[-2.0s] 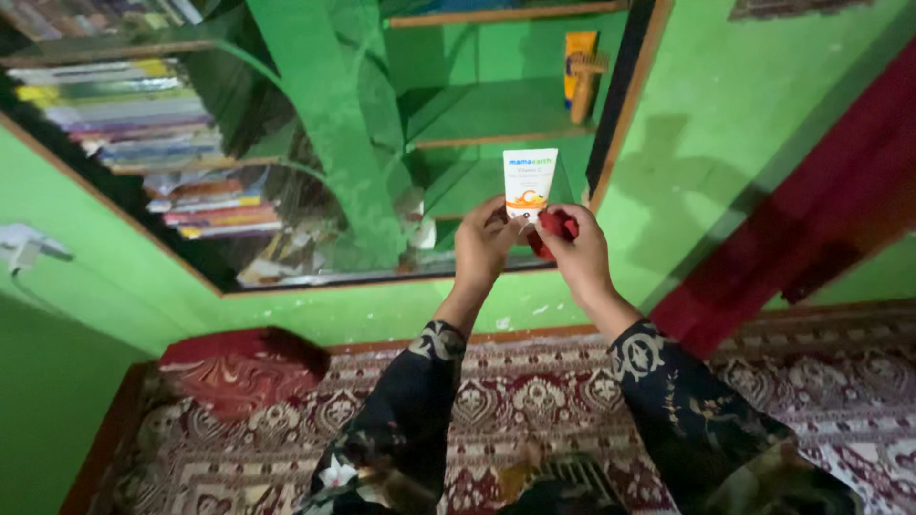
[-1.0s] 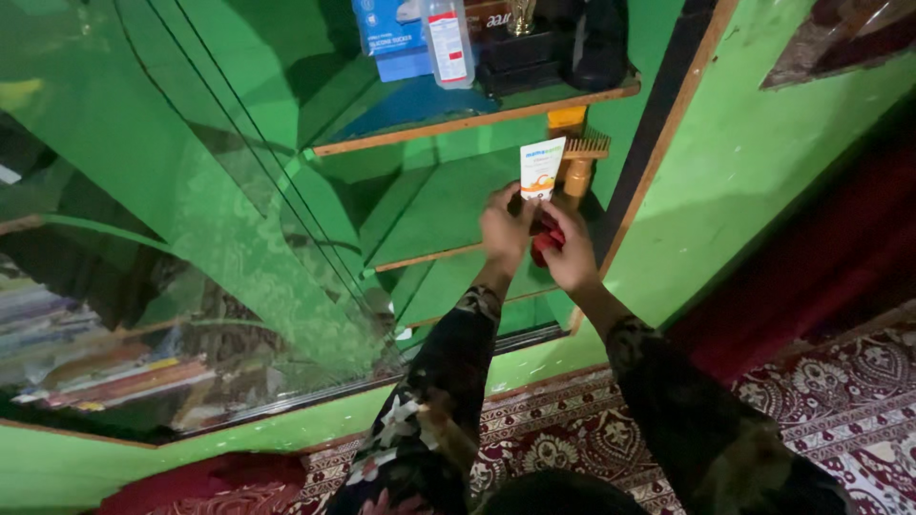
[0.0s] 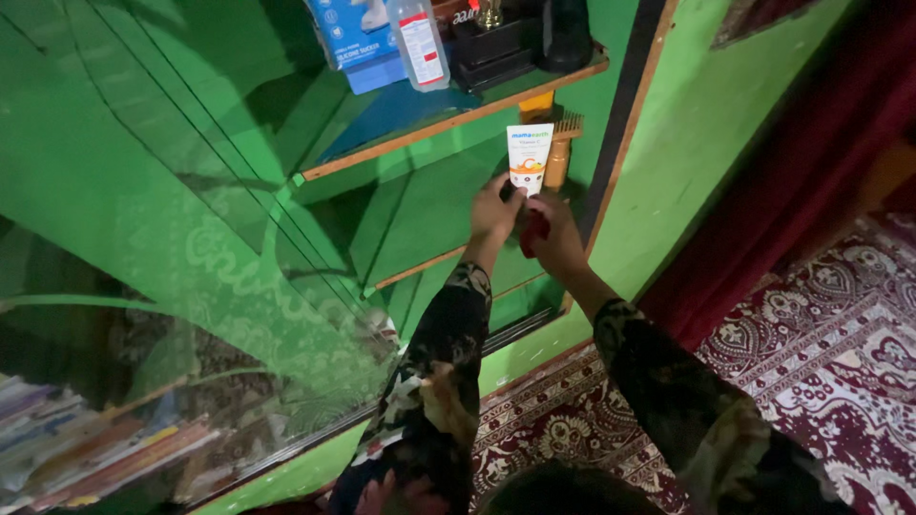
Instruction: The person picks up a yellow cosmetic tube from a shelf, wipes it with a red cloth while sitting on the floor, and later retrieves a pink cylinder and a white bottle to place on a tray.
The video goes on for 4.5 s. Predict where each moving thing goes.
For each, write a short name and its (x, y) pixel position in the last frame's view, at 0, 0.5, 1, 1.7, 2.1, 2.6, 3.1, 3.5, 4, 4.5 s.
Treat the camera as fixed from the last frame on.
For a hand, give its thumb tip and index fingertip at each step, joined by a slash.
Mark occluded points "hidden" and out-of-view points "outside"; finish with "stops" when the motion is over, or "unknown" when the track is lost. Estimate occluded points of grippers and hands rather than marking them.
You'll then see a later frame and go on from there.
white face wash tube: (528, 159) (489, 132) (489, 132) (489, 132) (489, 132) hidden hidden hidden hidden hidden
red cloth: (534, 232) (558, 212) (508, 229) (547, 256) (646, 367) outside outside outside outside outside
left hand: (524, 190)/(508, 173) (523, 193)/(512, 160) (493, 218)/(485, 188) (534, 247)/(543, 250) (657, 351)/(663, 352) outside outside outside outside outside
right hand: (536, 236)/(533, 203) (563, 223)/(560, 186) (514, 231)/(502, 196) (546, 260)/(551, 231) (661, 359)/(684, 338) outside outside outside outside outside

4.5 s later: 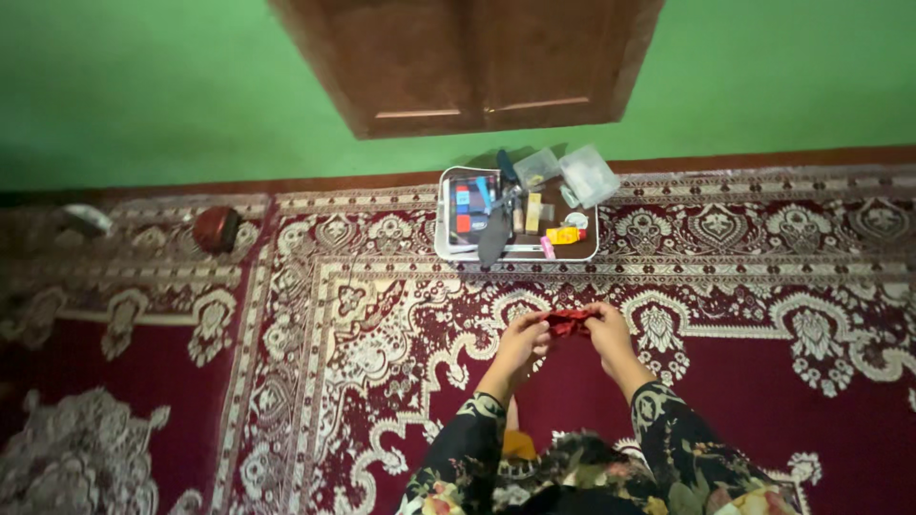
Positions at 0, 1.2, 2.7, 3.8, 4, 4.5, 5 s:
red cloth: (568, 322) (588, 279) (522, 102) (529, 120) (534, 116) (548, 127) (551, 112)
yellow tube with red cap: (565, 235) (565, 235) (577, 109) (582, 143) (599, 152) (592, 145) (612, 146)
left hand: (543, 325)/(547, 315) (559, 257)/(565, 262) (533, 96)/(564, 124) (546, 102)/(581, 134) (565, 114)/(584, 156) (565, 124)/(587, 150) (564, 131)/(597, 139)
right hand: (586, 320)/(581, 312) (590, 263)/(606, 255) (523, 108)/(525, 87) (527, 143)/(526, 123) (530, 139)/(526, 121) (541, 149)/(545, 135) (546, 133)/(561, 102)

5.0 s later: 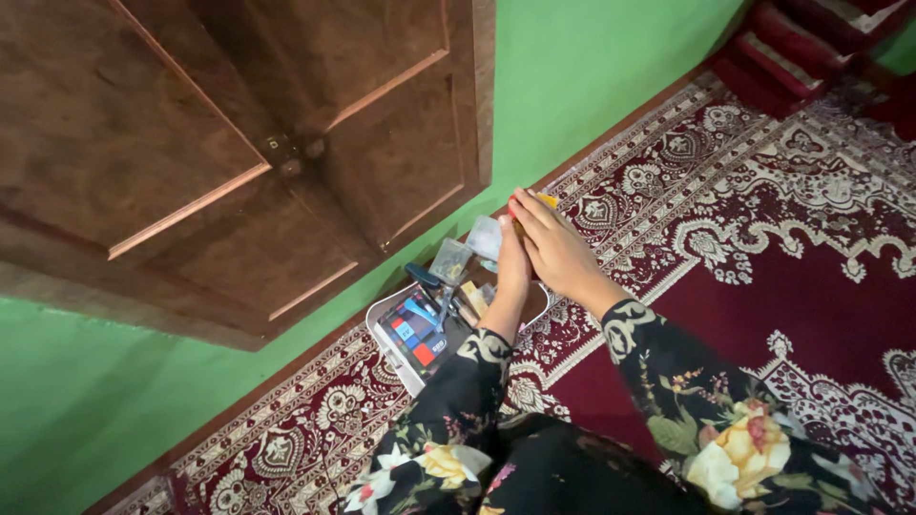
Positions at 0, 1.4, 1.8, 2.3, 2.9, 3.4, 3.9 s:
red cloth: (512, 215) (550, 213) (558, 262) (554, 264) (529, 227) (497, 215) (490, 282)
yellow tube with red cap: (545, 203) (536, 209) (516, 219) (543, 217) (508, 243) (504, 265) (505, 259)
left hand: (503, 218)/(530, 206) (537, 223)/(554, 224) (496, 217)/(517, 215) (525, 214)/(539, 213) (487, 222)/(522, 226) (480, 233)/(511, 232) (474, 245)/(515, 244)
right hand: (523, 233)/(514, 202) (553, 225)/(545, 191) (554, 261)/(550, 245) (559, 211)/(550, 212) (529, 230)/(533, 209) (504, 245)/(489, 226) (495, 296)/(483, 284)

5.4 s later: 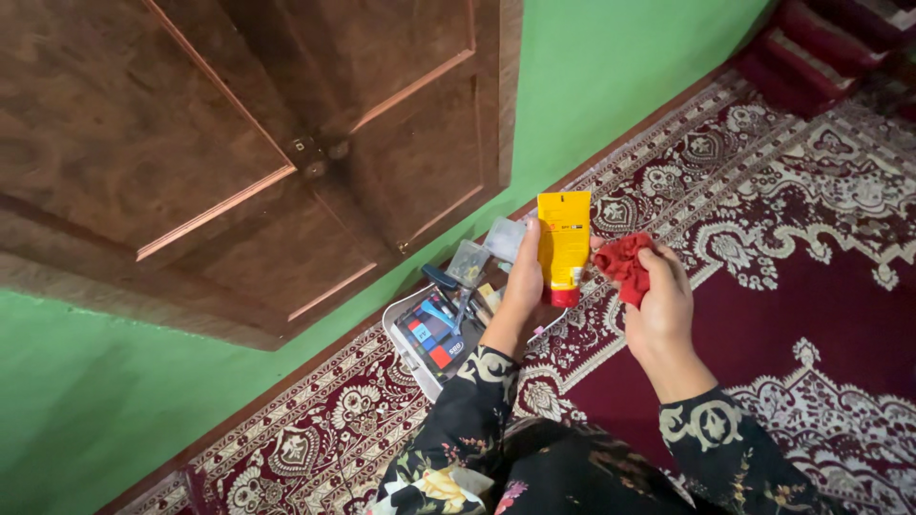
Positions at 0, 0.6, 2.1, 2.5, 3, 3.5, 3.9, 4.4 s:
red cloth: (624, 265) (628, 229) hidden (593, 230) (590, 258) (577, 255) (595, 256) (604, 267)
yellow tube with red cap: (564, 246) (573, 237) (574, 244) (573, 248) (578, 243) (580, 235) (579, 250) (570, 246)
left hand: (530, 220)/(577, 219) (540, 210)/(588, 210) (541, 223)/(584, 218) (542, 225)/(581, 222) (546, 226)/(594, 226) (546, 228)/(594, 229) (548, 228)/(595, 229) (567, 236)/(572, 211)
right hand: (647, 249)/(636, 237) (647, 227)/(646, 211) (593, 257)/(594, 238) (598, 232)/(595, 216) (581, 286)/(574, 270) (571, 284)/(564, 270) (595, 274)/(591, 261) (593, 261)/(590, 243)

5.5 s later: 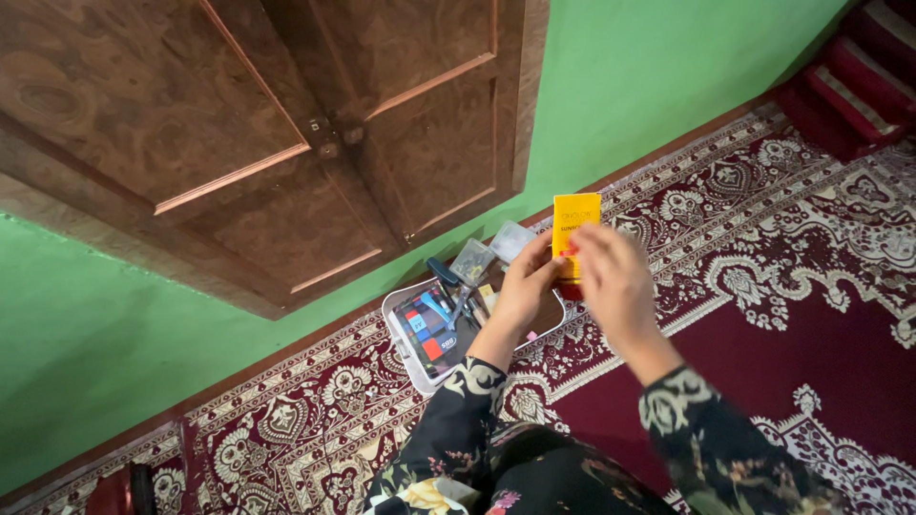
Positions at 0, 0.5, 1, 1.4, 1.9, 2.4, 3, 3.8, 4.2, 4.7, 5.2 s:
red cloth: (575, 248) (588, 260) (601, 273) hidden hidden hidden (612, 285) (600, 272) (594, 266) (578, 256) (597, 233)
yellow tube with red cap: (571, 237) (573, 231) (562, 229) (562, 223) (559, 223) (558, 224) (549, 221) (543, 222) (526, 230) (531, 232) (537, 217)
left hand: (560, 261)/(562, 229) (562, 257)/(565, 227) (550, 244)/(556, 215) (569, 272)/(569, 232) (566, 274)/(562, 233) (566, 272)/(561, 234) (560, 252)/(565, 230) (546, 226)/(569, 220) (550, 235)/(546, 215) (561, 244)/(560, 224) (567, 229)/(565, 212)
right hand: (577, 254)/(577, 235) (575, 248)/(568, 233) (589, 261)/(587, 250) (586, 259)/(584, 246) (583, 259)/(575, 249) (578, 251)/(573, 242) (588, 269)/(594, 259) (577, 259)/(579, 247) (596, 249)/(605, 226) (583, 224)/(565, 230) (584, 237)/(593, 212)

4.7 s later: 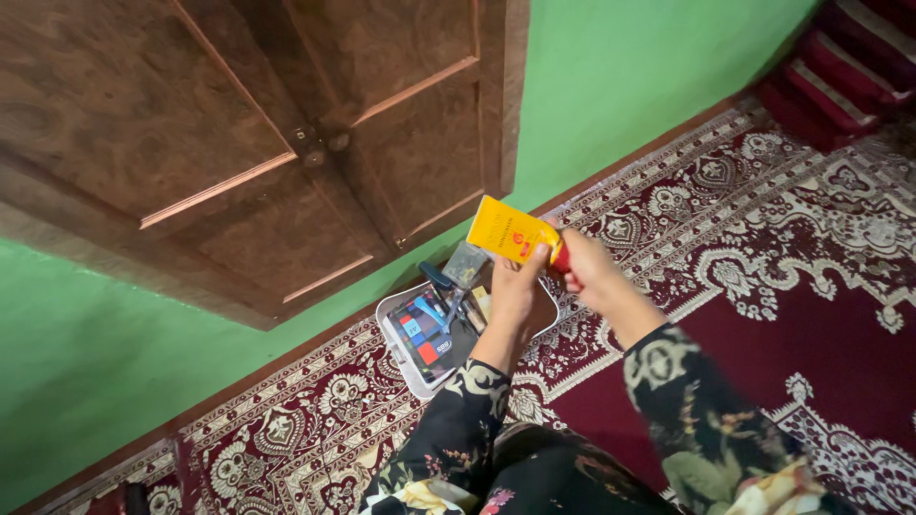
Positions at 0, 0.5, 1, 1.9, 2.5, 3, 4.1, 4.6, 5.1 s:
red cloth: (564, 257) (580, 233) (568, 274) (531, 215) (561, 239) (523, 262) hidden (548, 262) (588, 250)
yellow tube with red cap: (517, 235) (521, 220) (526, 237) (534, 272) (521, 245) (535, 213) (563, 238) (566, 218) (579, 233)
left hand: (546, 246)/(544, 226) (551, 231)/(548, 214) (541, 239)/(533, 208) (510, 236)/(553, 222) (478, 211)/(542, 207) (505, 219)/(551, 212) (561, 242)/(561, 216) (524, 224)/(579, 223) (563, 234)/(576, 207)
right hand: (568, 225)/(551, 232) (567, 238)/(576, 213) (585, 235)/(568, 259) (529, 240)/(547, 191) (574, 234)/(568, 219) (528, 277)/(529, 225) (567, 287)/(575, 256) (557, 282)/(559, 237) (572, 271)/(569, 246)

